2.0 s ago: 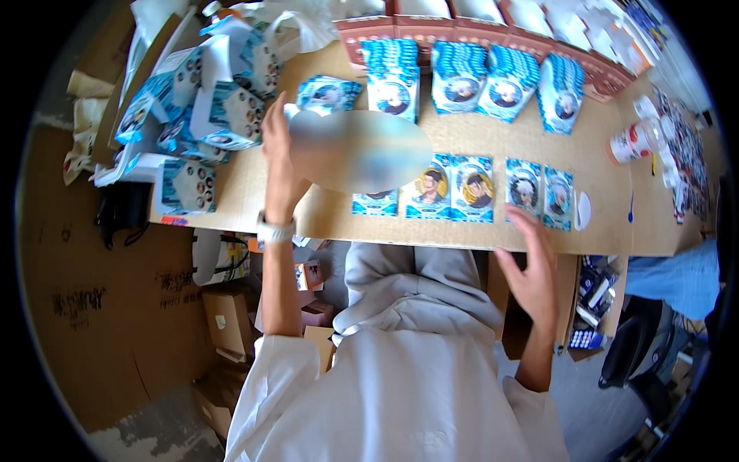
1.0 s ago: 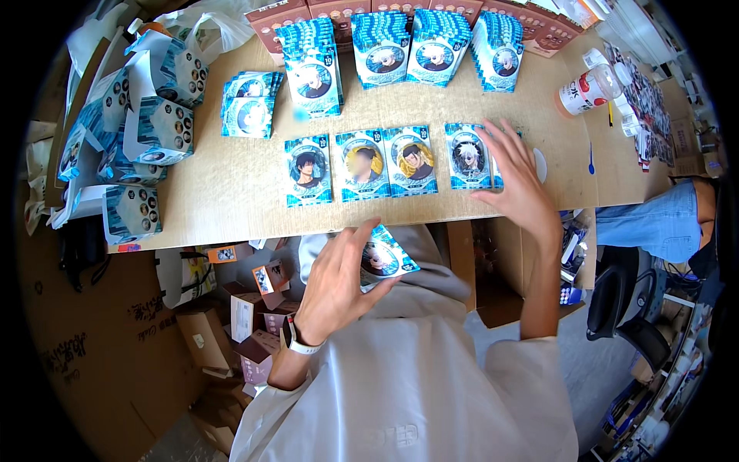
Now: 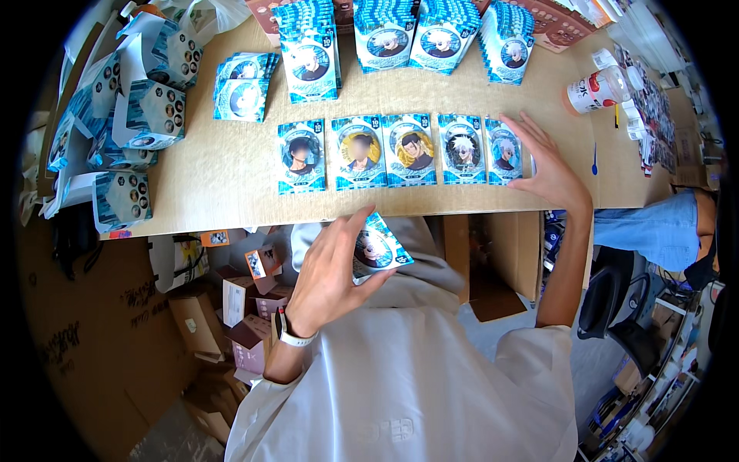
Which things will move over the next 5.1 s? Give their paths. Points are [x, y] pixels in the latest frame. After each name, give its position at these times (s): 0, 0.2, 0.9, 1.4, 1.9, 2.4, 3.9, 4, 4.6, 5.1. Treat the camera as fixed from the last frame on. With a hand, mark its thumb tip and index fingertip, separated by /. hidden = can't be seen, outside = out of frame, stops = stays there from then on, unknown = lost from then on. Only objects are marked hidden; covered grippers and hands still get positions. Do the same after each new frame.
blue anime character foil packet: [376, 246] [373, 248] [350, 250] [326, 257] hidden hidden [297, 242] [307, 239] [334, 235] [332, 234]
white plastic letter opener: [541, 163] [541, 163] [541, 163] [541, 163] [539, 159] [543, 162] [411, 218] [408, 215] [379, 254] [380, 258]
left hand: [387, 271]/[367, 206] [385, 271]/[364, 206] [365, 274]/[340, 206] [360, 292]/[307, 210] unknown
right hand: [514, 185]/[504, 120] [510, 183]/[499, 115] [424, 183]/[404, 109] [436, 180]/[439, 108] [534, 150]/[542, 137] [533, 152]/[547, 141] [416, 215]/[413, 197] [411, 217]/[407, 197] [388, 260]/[382, 219] [390, 260]/[383, 222]

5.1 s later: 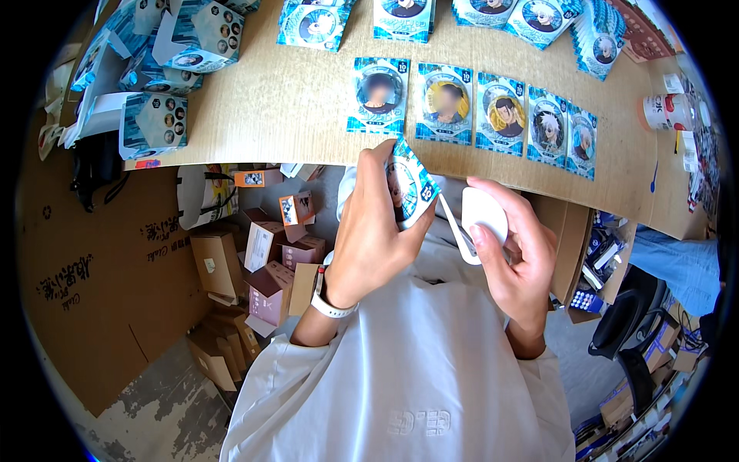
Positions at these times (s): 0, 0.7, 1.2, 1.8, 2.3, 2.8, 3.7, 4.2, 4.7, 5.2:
blue anime character foil packet: [405, 185] [411, 184] [418, 187] [420, 185] [424, 193] [431, 196] [433, 200] [449, 206] [459, 215] [473, 224]
white plastic letter opener: [479, 221] [483, 212] [489, 212] [491, 207] [497, 213] [504, 211] [511, 194] [525, 168] [526, 168] [504, 164]
left hand: [428, 201]/[392, 143] [408, 202]/[390, 135] [417, 200]/[401, 137] [438, 215]/[402, 137] [438, 226]/[412, 145] [445, 224]/[423, 144] [407, 177]/[464, 175] [412, 189]/[451, 183] [426, 196]/[462, 182] [430, 214]/[440, 189]
right hand: [472, 226]/[476, 182] [480, 216]/[478, 177] [489, 213]/[483, 179] [489, 210]/[487, 176] [495, 218]/[492, 184] [503, 213]/[496, 180] [489, 231]/[507, 181] [483, 210]/[521, 156] [485, 214]/[529, 155] [489, 216]/[488, 183]

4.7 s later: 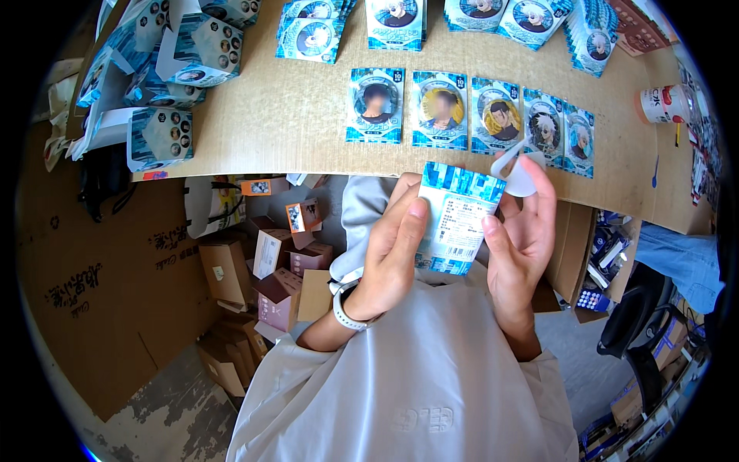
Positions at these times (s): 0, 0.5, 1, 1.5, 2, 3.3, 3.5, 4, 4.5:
blue anime character foil packet: [455, 219] [469, 228] [464, 238] [455, 252] [455, 249] [451, 231] [450, 232] [451, 230] [452, 239]
white plastic letter opener: [520, 171] [497, 168] [476, 180] [445, 195] [446, 191] [463, 186] [459, 184] [463, 183] [466, 188]
left hand: [422, 203]/[457, 187] [427, 219]/[435, 196] [414, 237]/[422, 211] [418, 232]/[417, 215] [421, 226]/[416, 204] [420, 216]/[434, 192] [439, 227]/[450, 197] [444, 228]/[454, 190] [447, 231]/[456, 197]
right hand: [480, 218]/[523, 158] [485, 220]/[484, 188] [471, 228]/[469, 202] [447, 250]/[449, 229] [448, 248]/[448, 224] [473, 219]/[451, 207] [470, 218]/[449, 204] [474, 221]/[451, 207] [477, 222]/[455, 206]

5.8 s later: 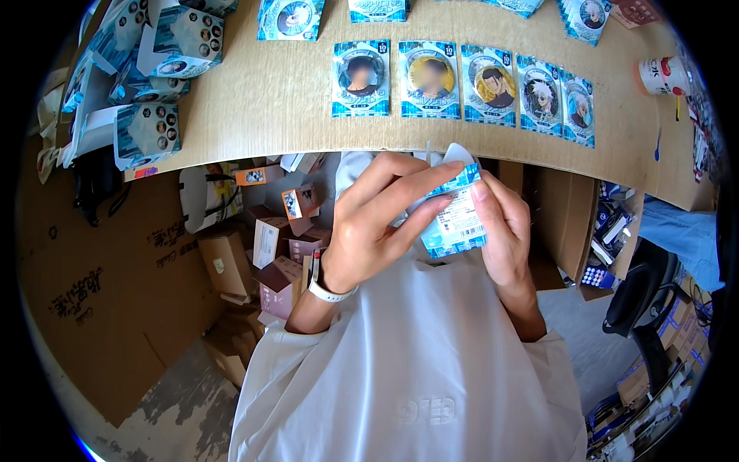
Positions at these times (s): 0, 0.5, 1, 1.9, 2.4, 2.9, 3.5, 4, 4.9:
blue anime character foil packet: [450, 211] [457, 203] [459, 206] [464, 201] [466, 195] [411, 148] [429, 136] [432, 137] [451, 139]
white plastic letter opener: [456, 156] [466, 151] [468, 152] [476, 148] [483, 140] [525, 149] [534, 187] [514, 190] [537, 184]
left hand: [443, 205]/[451, 168] [441, 195]/[438, 162] [444, 194]/[442, 165] [445, 188]/[435, 164] [448, 194]/[430, 164] [372, 130]/[424, 106] [447, 160]/[415, 112] [440, 159]/[412, 113] [470, 185]/[436, 117]
right hand: [474, 186]/[452, 180] [485, 182]/[458, 173] [487, 182]/[463, 176] [491, 177]/[468, 175] [496, 174]/[472, 170] [518, 173]/[508, 154] [531, 200]/[540, 145] [509, 206]/[521, 145] [539, 195]/[538, 144]

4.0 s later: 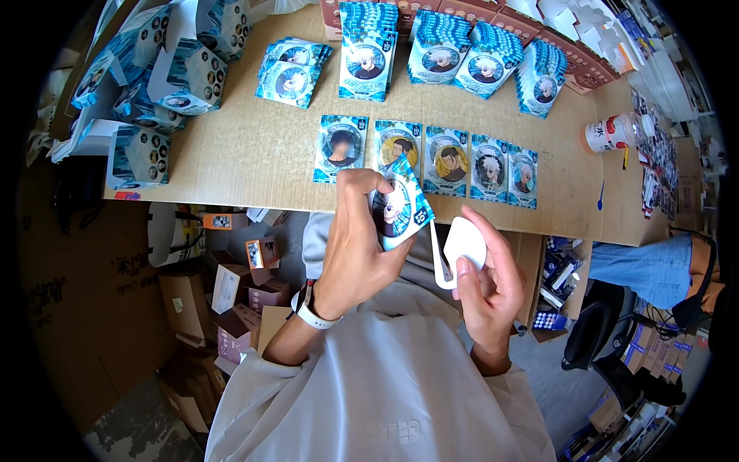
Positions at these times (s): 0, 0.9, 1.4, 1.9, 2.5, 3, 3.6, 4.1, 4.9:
blue anime character foil packet: [397, 206] [412, 208] [415, 245] [437, 249] [426, 247] [411, 233] [406, 235] stops
white plastic letter opener: [461, 248] [480, 243] [488, 255] [504, 262] [497, 264] [485, 253] [479, 253] [474, 250] [475, 247]
left hand: [402, 224]/[383, 187] [425, 245]/[403, 191] [429, 256]/[427, 243] [455, 263]/[449, 244] [444, 258]/[442, 245] [428, 244]/[424, 240] [427, 245]/[425, 245] [425, 243]/[424, 239] [422, 243]/[422, 239]
right hand: [457, 261]/[467, 213] [482, 251]/[482, 211] [492, 260]/[487, 224] [509, 269]/[505, 236] [503, 269]/[500, 236] [487, 263]/[484, 227] [485, 261]/[484, 227] [483, 260]/[480, 225] [482, 255]/[475, 222]

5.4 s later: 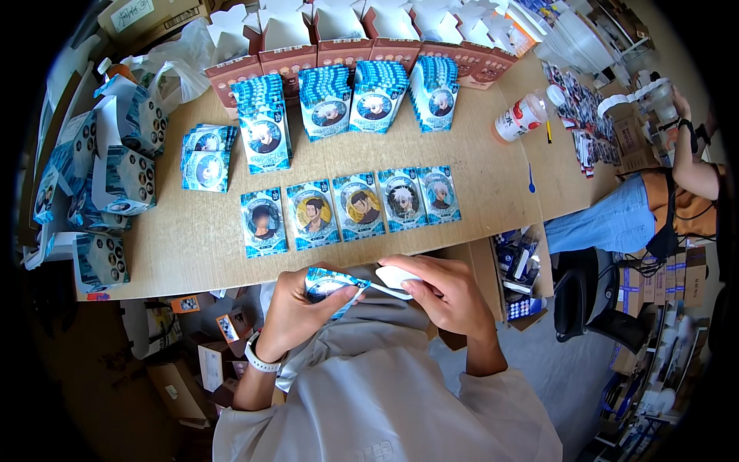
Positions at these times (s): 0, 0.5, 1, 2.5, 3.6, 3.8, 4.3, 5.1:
white plastic letter opener: [396, 280] [395, 281] [393, 281] [387, 281] [381, 276] [378, 276] [382, 273] [392, 276]
right hand: [408, 284]/[389, 259] [406, 283]/[388, 260] [403, 285]/[386, 261] [400, 280]/[376, 257] [400, 274]/[372, 258] [397, 272]/[367, 256] [399, 270]/[371, 256] [405, 273]/[381, 253]

